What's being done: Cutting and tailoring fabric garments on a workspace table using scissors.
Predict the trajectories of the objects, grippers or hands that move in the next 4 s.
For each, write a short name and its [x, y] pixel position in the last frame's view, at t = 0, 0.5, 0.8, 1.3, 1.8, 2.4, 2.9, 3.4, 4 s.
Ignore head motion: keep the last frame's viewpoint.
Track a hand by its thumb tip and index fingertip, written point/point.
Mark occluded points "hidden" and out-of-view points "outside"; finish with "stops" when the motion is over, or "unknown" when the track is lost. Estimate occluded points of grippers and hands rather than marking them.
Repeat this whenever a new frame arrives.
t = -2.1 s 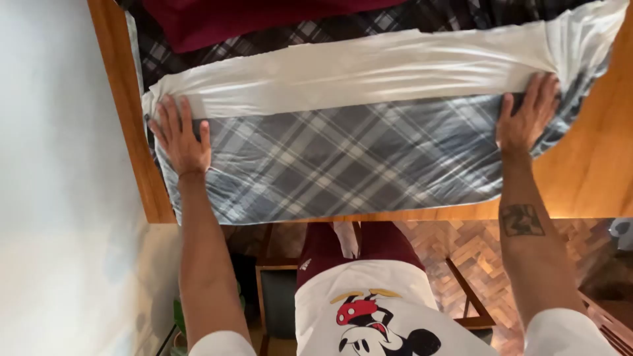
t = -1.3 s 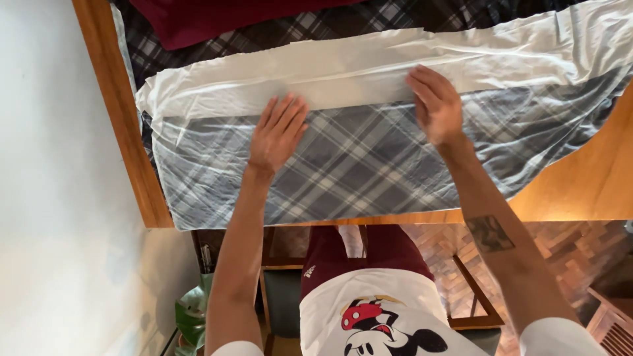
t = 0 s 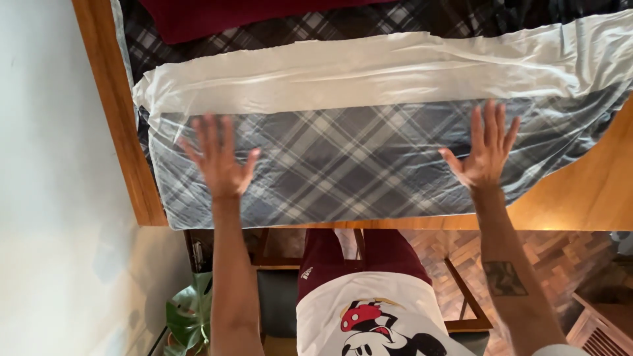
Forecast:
maroon long-sleeved shirt: [257, 11] [257, 11] [257, 11] [257, 11] outside outside outside outside outside
left hand: [263, 151]/[232, 119] [241, 156]/[197, 133] [243, 158]/[195, 134] [192, 22]/[157, 9] [187, 11]/[154, 8] [169, 3]/outside outside unknown
right hand: [439, 147]/[478, 107] [449, 158]/[494, 117] [452, 156]/[496, 115] outside outside outside outside outside outside

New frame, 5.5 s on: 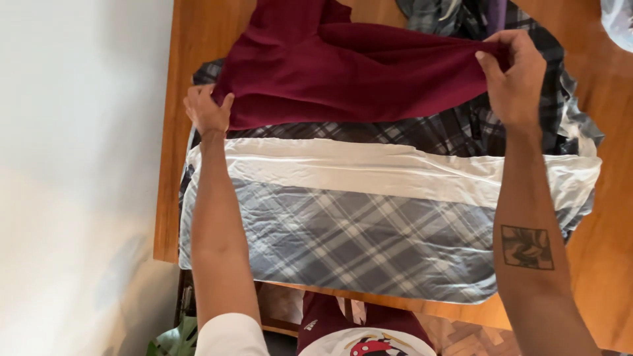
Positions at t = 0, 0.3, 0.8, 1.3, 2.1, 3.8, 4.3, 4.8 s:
maroon long-sleeved shirt: [341, 79] [339, 79] [340, 81] [333, 79] [339, 84] [258, 193] [304, 211] [344, 227]
left hand: [229, 96]/[210, 85] [236, 95]/[223, 87] [232, 92]/[215, 78] [201, 96]/[189, 89] [227, 97]/[204, 98] unknown
right hand: [483, 55]/[491, 47] [478, 59]/[485, 49] [477, 59]/[485, 52] [485, 59]/[492, 52] [487, 62]/[496, 55] [564, 227]/[538, 196] unknown

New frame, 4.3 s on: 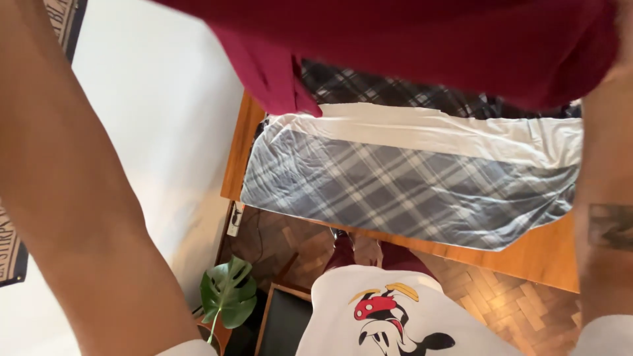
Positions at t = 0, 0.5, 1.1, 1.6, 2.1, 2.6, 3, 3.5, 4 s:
maroon long-sleeved shirt: [351, 85] [379, 105] [351, 175] [338, 185] [341, 189] [338, 185] [338, 186] [337, 168] [337, 168]

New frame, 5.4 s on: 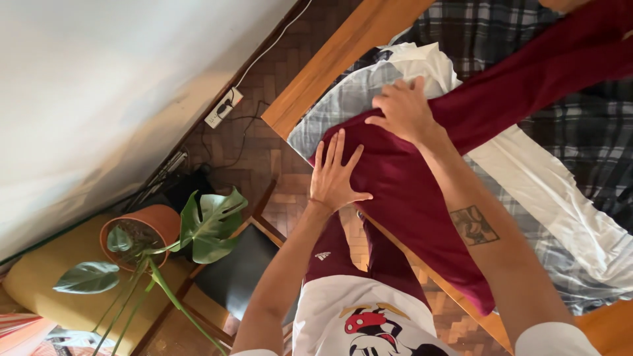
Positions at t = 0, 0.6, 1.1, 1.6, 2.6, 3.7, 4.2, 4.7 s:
left hand: [372, 198]/[362, 143] [356, 190]/[339, 159] [343, 202]/[322, 172] [317, 165]/[309, 156] [308, 174]/[300, 171] [307, 184]/[301, 177] [369, 200]/[379, 173] [410, 282]/[429, 273]
right hand: [370, 124]/[381, 110] [340, 159]/[336, 132] [335, 173]/[334, 130] [331, 177]/[333, 130] [320, 179]/[320, 139] [317, 214]/[321, 179] [421, 285]/[431, 275] [480, 315]/[481, 317]

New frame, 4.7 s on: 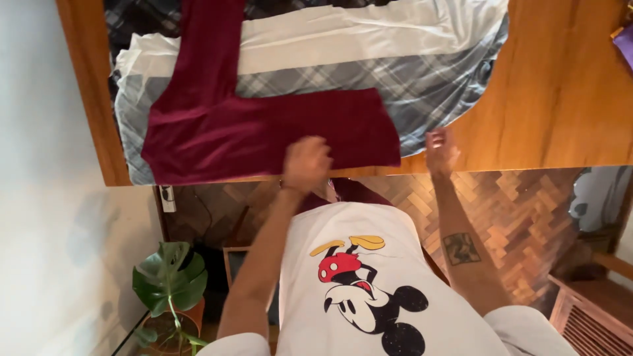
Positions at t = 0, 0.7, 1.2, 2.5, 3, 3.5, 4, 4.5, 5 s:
maroon long-sleeved shirt: [247, 131] [258, 135] [252, 129] [227, 49] [227, 49] [227, 49] [254, 103] [257, 120] [256, 114]
left hand: [312, 163]/[318, 144] [361, 155]/[361, 132] [350, 151]/[344, 140] [259, 50]/[273, 37] [323, 65]/[340, 53] [321, 39]/[332, 19] [367, 129]/[366, 100] [367, 130]/[368, 103] [363, 120]/[356, 110]
right hand: [426, 134]/[431, 134] [380, 153]/[384, 144] [401, 162]/[403, 150] [288, 154]/[274, 130] [320, 136]/[317, 113] [329, 142]/[329, 114] [390, 157]/[405, 151] [383, 163]/[387, 163] [352, 160]/[357, 154]

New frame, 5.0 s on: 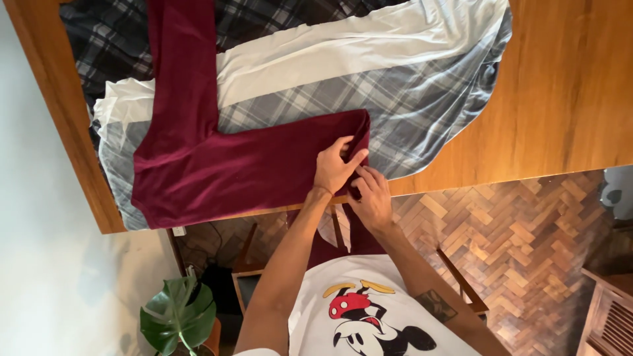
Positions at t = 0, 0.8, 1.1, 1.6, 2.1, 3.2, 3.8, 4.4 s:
left hand: [360, 148]/[351, 136] [350, 146]/[360, 122] [348, 143]/[362, 123] [349, 151]/[357, 131] [353, 149]/[361, 125] [354, 165]/[360, 147] [359, 157]/[357, 148] [352, 230]/[351, 228]
right hand: [351, 192]/[356, 186] [352, 198]/[347, 182] [354, 202]/[351, 190] [356, 203]/[357, 199] [352, 196]/[349, 182] [374, 201]/[379, 180] [523, 74]/[531, 64] outside

